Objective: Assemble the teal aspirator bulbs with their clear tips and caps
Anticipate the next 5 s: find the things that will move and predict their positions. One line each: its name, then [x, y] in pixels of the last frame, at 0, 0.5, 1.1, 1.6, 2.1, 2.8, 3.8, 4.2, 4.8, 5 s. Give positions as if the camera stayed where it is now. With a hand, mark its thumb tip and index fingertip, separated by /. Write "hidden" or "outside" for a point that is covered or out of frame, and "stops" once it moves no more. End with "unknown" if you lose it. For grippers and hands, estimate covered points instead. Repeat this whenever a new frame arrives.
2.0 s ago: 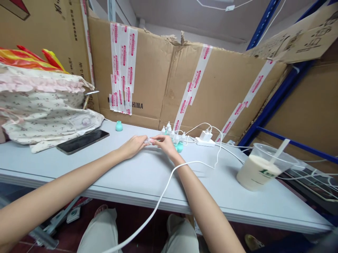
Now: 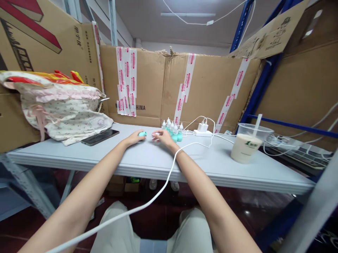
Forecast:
teal aspirator bulb: [142, 134] [147, 136] [149, 138] [150, 138] [154, 134] [152, 142] [161, 131] [160, 138] [154, 139] [153, 139]
clear aspirator tip with cap: [155, 136] [155, 136] [155, 140] [155, 139] [156, 125] [157, 130] [159, 122] hidden hidden hidden
left hand: [147, 138]/[145, 136] [153, 137]/[151, 140] [153, 140]/[152, 139] [156, 140]/[154, 138] [149, 126]/[153, 128] [149, 132]/[147, 129] [149, 134]/[147, 136] [149, 136]/[147, 138] [149, 137]/[147, 130] [148, 134]/[143, 128]
right hand: [151, 134]/[152, 135] [153, 131]/[154, 132] [152, 136]/[153, 139] [152, 135]/[153, 136] [150, 138]/[152, 132] [149, 143]/[151, 139] [158, 131]/[162, 127] [162, 131]/[165, 129] [156, 141]/[157, 137] [154, 142]/[156, 137]

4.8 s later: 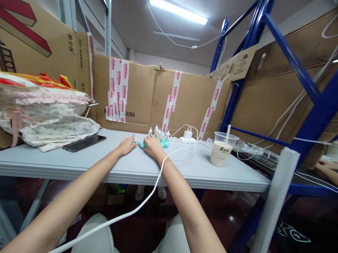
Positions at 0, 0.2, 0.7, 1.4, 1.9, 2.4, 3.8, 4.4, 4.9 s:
teal aspirator bulb: [142, 145] [141, 145] [145, 148] [147, 148] [149, 141] [149, 141] hidden hidden hidden
clear aspirator tip with cap: hidden hidden [144, 137] [149, 137] [151, 132] hidden hidden hidden hidden
clear aspirator tip with cap: hidden hidden hidden hidden hidden hidden [141, 136] [136, 136] [135, 145]
left hand: [137, 143]/[136, 136] [136, 140]/[132, 134] [142, 135]/[142, 131] [134, 138]/[133, 132] [134, 142]/[137, 137] [132, 142]/[135, 141] [143, 143]/[140, 138] [135, 138]/[132, 138] [133, 145]/[132, 143]
right hand: [144, 147]/[145, 143] [142, 147]/[144, 143] [144, 141]/[147, 134] [149, 139]/[149, 137] [157, 135]/[156, 132] [152, 131]/[146, 127] [144, 136]/[141, 135] [143, 132]/[141, 132] [140, 145]/[139, 145]

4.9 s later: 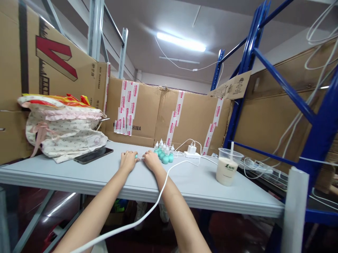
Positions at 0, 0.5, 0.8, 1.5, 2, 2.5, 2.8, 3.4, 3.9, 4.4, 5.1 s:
right hand: [145, 159]/[144, 158] [141, 156]/[141, 154] [141, 156]/[141, 156] [139, 156]/[141, 154] [139, 155]/[141, 154] [141, 155]/[141, 153] stops

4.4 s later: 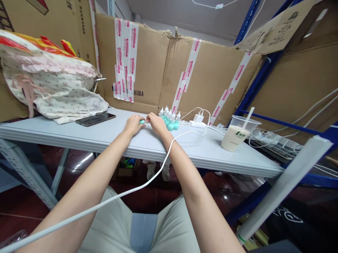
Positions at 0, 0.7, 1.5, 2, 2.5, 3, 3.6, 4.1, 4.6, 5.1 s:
teal aspirator bulb: [142, 122] [144, 122] [144, 120] hidden hidden hidden hidden [129, 111] [129, 114] [129, 114]
clear aspirator tip with cap: [146, 123] [148, 122] [148, 119] [147, 114] [128, 111] [134, 115] [136, 112] [142, 114] [135, 118] hidden
left hand: [145, 125]/[145, 121] [147, 124]/[146, 122] [147, 122]/[146, 120] [144, 117]/[145, 115] [129, 114]/[126, 112] [134, 117]/[134, 114] [135, 113]/[135, 113] [133, 111]/[131, 111] [132, 117]/[128, 115] [136, 112]/[132, 108]
right hand: [146, 121]/[147, 120] [147, 121]/[149, 120] [150, 116]/[149, 118] [152, 111]/[150, 112] [140, 120]/[139, 120] [139, 114]/[141, 113] [137, 109]/[137, 109] [141, 113]/[141, 110] [136, 121]/[137, 111] [143, 122]/[144, 120]

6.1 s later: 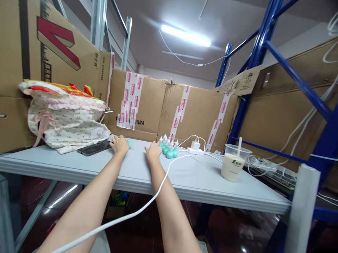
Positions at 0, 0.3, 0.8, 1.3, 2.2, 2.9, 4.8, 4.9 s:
left hand: [125, 139]/[124, 138] [126, 140]/[124, 139] [128, 140]/[125, 139] [123, 144]/[123, 143] [125, 146]/[122, 145] [125, 146]/[123, 145] [125, 140]/[123, 133] [126, 140]/[123, 133]
right hand: [149, 147]/[153, 144] [145, 150]/[145, 147] [144, 149]/[146, 144] [140, 151]/[137, 151] [146, 150]/[147, 149] [144, 150]/[146, 149] unknown

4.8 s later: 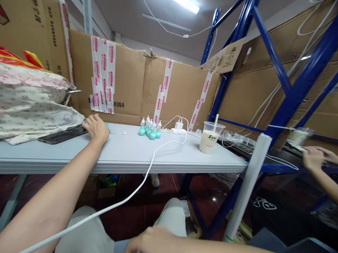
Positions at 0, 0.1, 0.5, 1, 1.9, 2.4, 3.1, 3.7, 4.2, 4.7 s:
clear aspirator tip with cap: hidden hidden hidden hidden hidden [124, 120] [125, 125] stops
left hand: [101, 123]/[97, 115] [102, 123]/[98, 116] [102, 123]/[99, 116] [105, 124]/[101, 118] [119, 122]/[114, 113] [125, 124]/[122, 123] [127, 126]/[128, 123] [125, 128]/[125, 127] stops

